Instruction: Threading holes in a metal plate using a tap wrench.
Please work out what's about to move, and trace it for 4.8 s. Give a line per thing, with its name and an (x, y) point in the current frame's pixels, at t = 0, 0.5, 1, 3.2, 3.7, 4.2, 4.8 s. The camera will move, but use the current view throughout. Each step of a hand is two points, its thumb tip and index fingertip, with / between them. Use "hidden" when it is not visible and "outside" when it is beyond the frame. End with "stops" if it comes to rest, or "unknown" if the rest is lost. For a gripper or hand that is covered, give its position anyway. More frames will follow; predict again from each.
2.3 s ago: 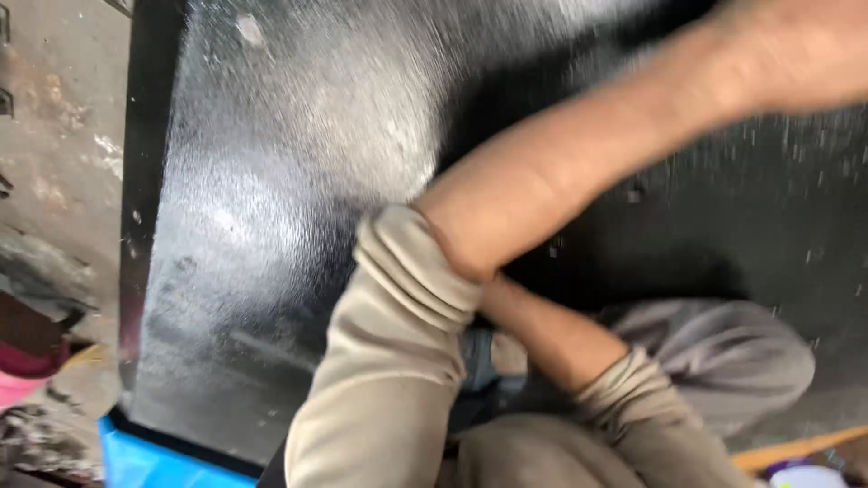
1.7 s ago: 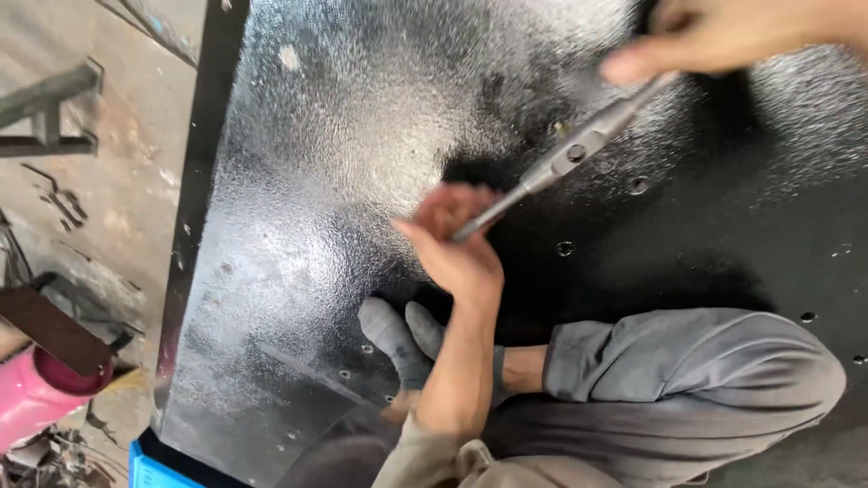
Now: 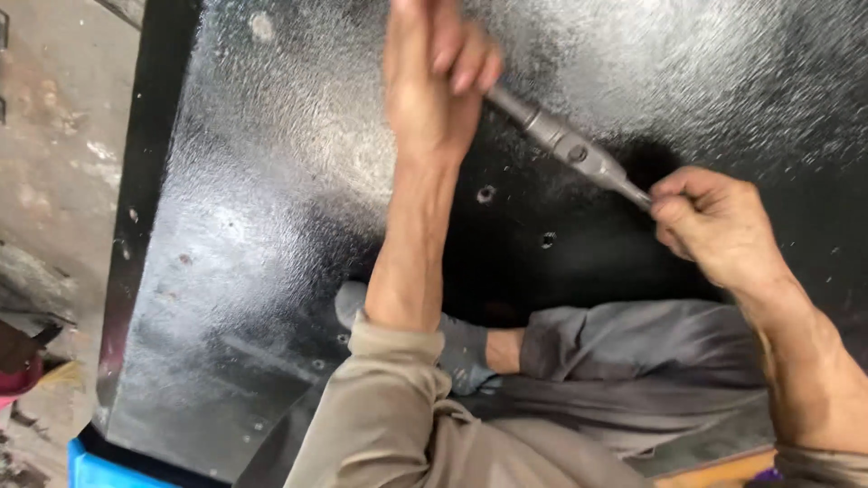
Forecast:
steel tap wrench with tap: (576, 153) (602, 157) hidden (612, 23) (624, 35) (587, 3) (614, 3)
left hand: (408, 12)/(447, 39) (380, 190)/(454, 200) (736, 262)/(742, 234) (485, 195)/(469, 177) outside outside outside
right hand: (658, 209)/(653, 210) outside (373, 140)/(386, 149) (599, 191)/(576, 171) outside (390, 6)/outside (685, 80)/(686, 54)

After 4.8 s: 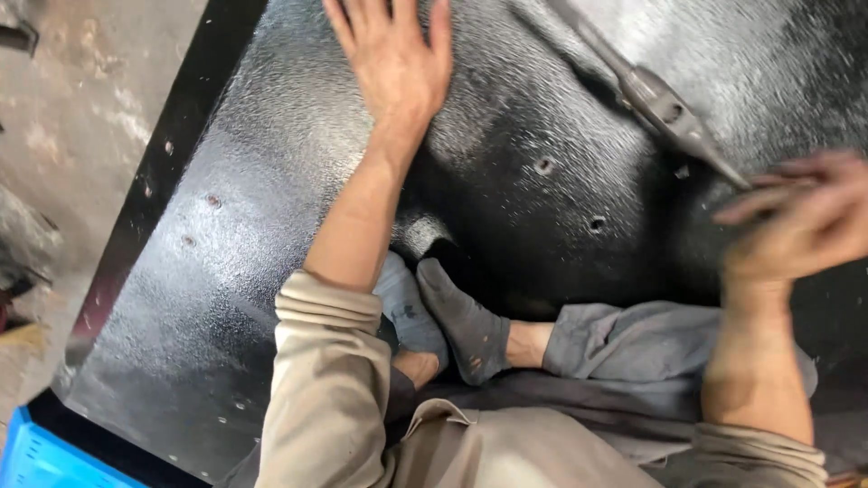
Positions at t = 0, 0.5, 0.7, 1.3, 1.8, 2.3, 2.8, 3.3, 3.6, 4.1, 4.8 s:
steel tap wrench with tap: (671, 113) (664, 104) (670, 106) (652, 119) (646, 157) (639, 36) (658, 74) (683, 109) (657, 28) (669, 109) (658, 105)
left hand: outside (444, 20)/outside (448, 3)/outside (473, 51)/outside outside (393, 10)/outside outside (394, 0)/outside outside (392, 5)/outside (363, 21)/outside
right hand: (724, 191)/(729, 169) (452, 68)/(449, 55) (525, 246)/(541, 241) outside (500, 277)/(522, 265) outside (655, 25)/outside (572, 165)/(634, 92) (594, 33)/outside (669, 98)/(610, 111) (675, 119)/(629, 119)

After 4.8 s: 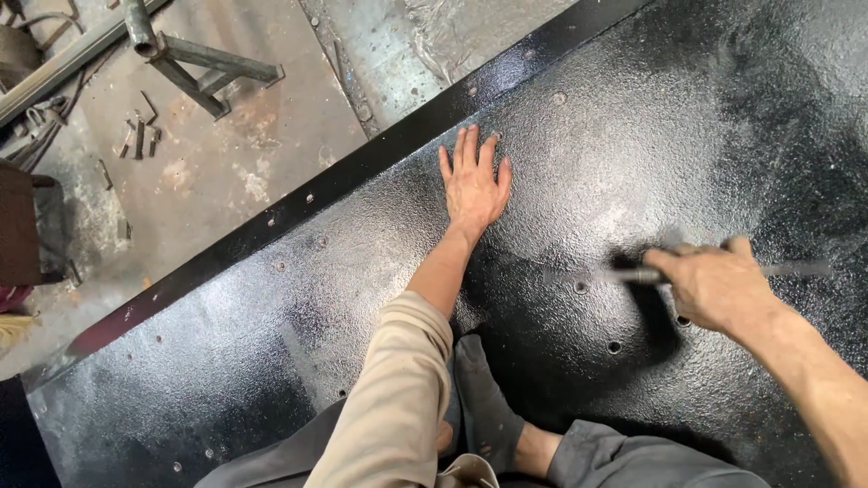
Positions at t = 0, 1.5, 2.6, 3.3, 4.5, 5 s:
steel tap wrench with tap: (686, 274) (839, 372) (752, 333) (742, 338) (734, 333) (765, 345)
left hand: (505, 162)/(492, 136) (522, 136)/(515, 111) (568, 221)/(550, 190) unknown
right hand: (697, 285)/(664, 277) (811, 343)/(830, 353) (723, 329)/(751, 334) (714, 334)/(739, 343) (706, 332)/(725, 338) (733, 317)/(761, 322)

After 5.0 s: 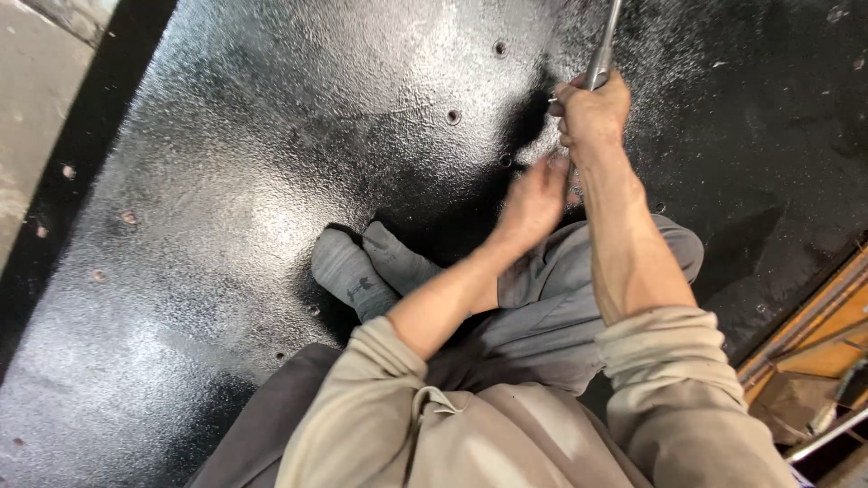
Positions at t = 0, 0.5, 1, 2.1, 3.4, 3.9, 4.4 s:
steel tap wrench with tap: (593, 95) (623, 108) (599, 117) (591, 95) (605, 89) (597, 104) (599, 103)
left hand: (567, 158)/(563, 150) (590, 184)/(589, 195) (401, 94)/(363, 80) (382, 85)/(350, 58) (390, 87)/(356, 63) (390, 86)/(357, 61) (391, 94)/(358, 68)
right hand: (561, 84)/(583, 75) (640, 124)/(605, 101) (596, 126)/(597, 132) (598, 92)/(569, 78) (601, 67)/(613, 63) (608, 114)/(592, 96) (575, 106)/(597, 100)

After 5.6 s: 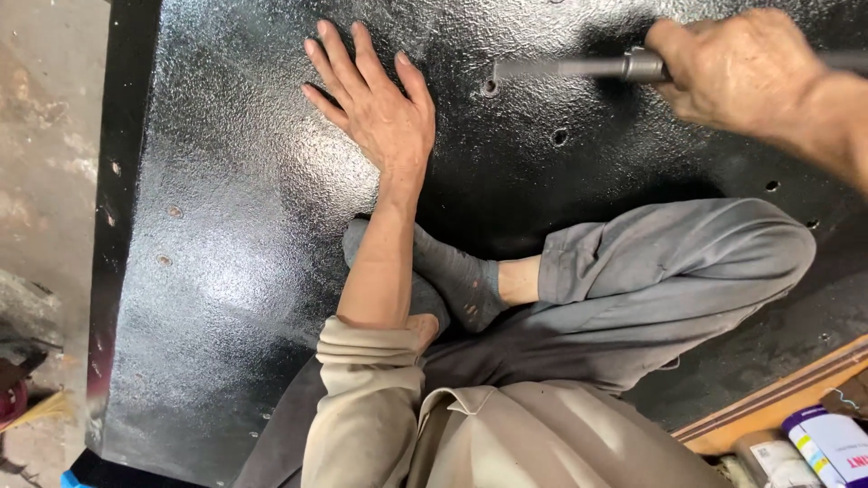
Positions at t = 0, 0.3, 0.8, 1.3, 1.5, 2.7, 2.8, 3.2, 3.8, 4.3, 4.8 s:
steel tap wrench with tap: (674, 65) (674, 89) (667, 54) (671, 72) (664, 77) (684, 52) (697, 52) (670, 63) (681, 45) (670, 45) (686, 44)
left hand: (400, 58)/(357, 26) (402, 60)/(359, 26) (397, 56)/(355, 24) (399, 58)/(357, 27) (400, 59)/(358, 27) (399, 53)/(358, 22) (399, 53)/(357, 21) (400, 68)/(360, 39) (390, 35)/outside stops
right hand: (665, 84)/(685, 49) (692, 104)/(651, 73) (626, 35)/(649, 26) (704, 65)/(655, 32) (689, 80)/(684, 27) (583, 220)/(586, 174) (512, 176)/(544, 153) outside outside (762, 143)/(766, 168) (470, 48)/(492, 17)

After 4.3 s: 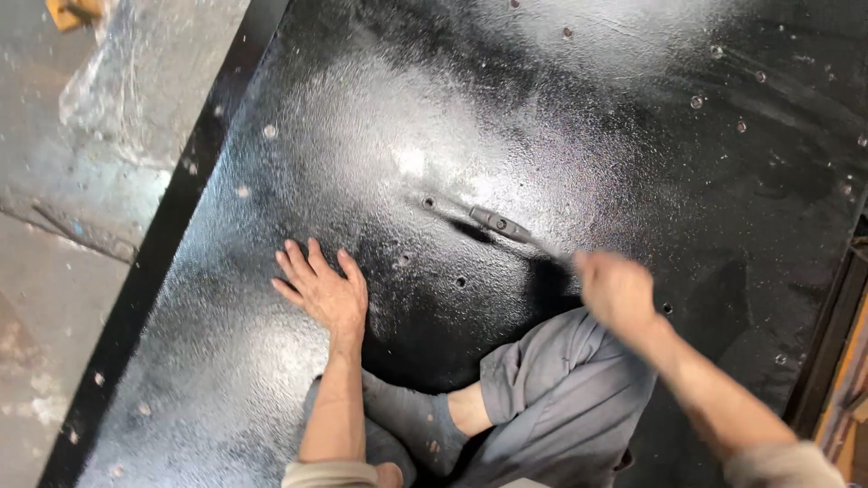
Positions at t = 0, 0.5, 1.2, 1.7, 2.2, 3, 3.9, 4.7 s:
steel tap wrench with tap: (500, 224) (497, 219) (505, 236) (503, 233) (505, 240) (490, 258) (464, 271) (488, 236)
left hand: (341, 253)/(310, 241) (342, 253)/(309, 241) (340, 260)/(309, 246) (339, 260)/(308, 247) (340, 263)/(310, 251) (462, 306)/(466, 302) (593, 248)/(566, 254) (483, 332)/(477, 319)
right hand: (573, 257)/(588, 270) (387, 246)/(395, 229) (477, 122)/(479, 133) (478, 118)/(477, 136) (497, 128)/(496, 139) (483, 167)/(495, 175) (447, 351)/(434, 351) (504, 167)/(527, 189)

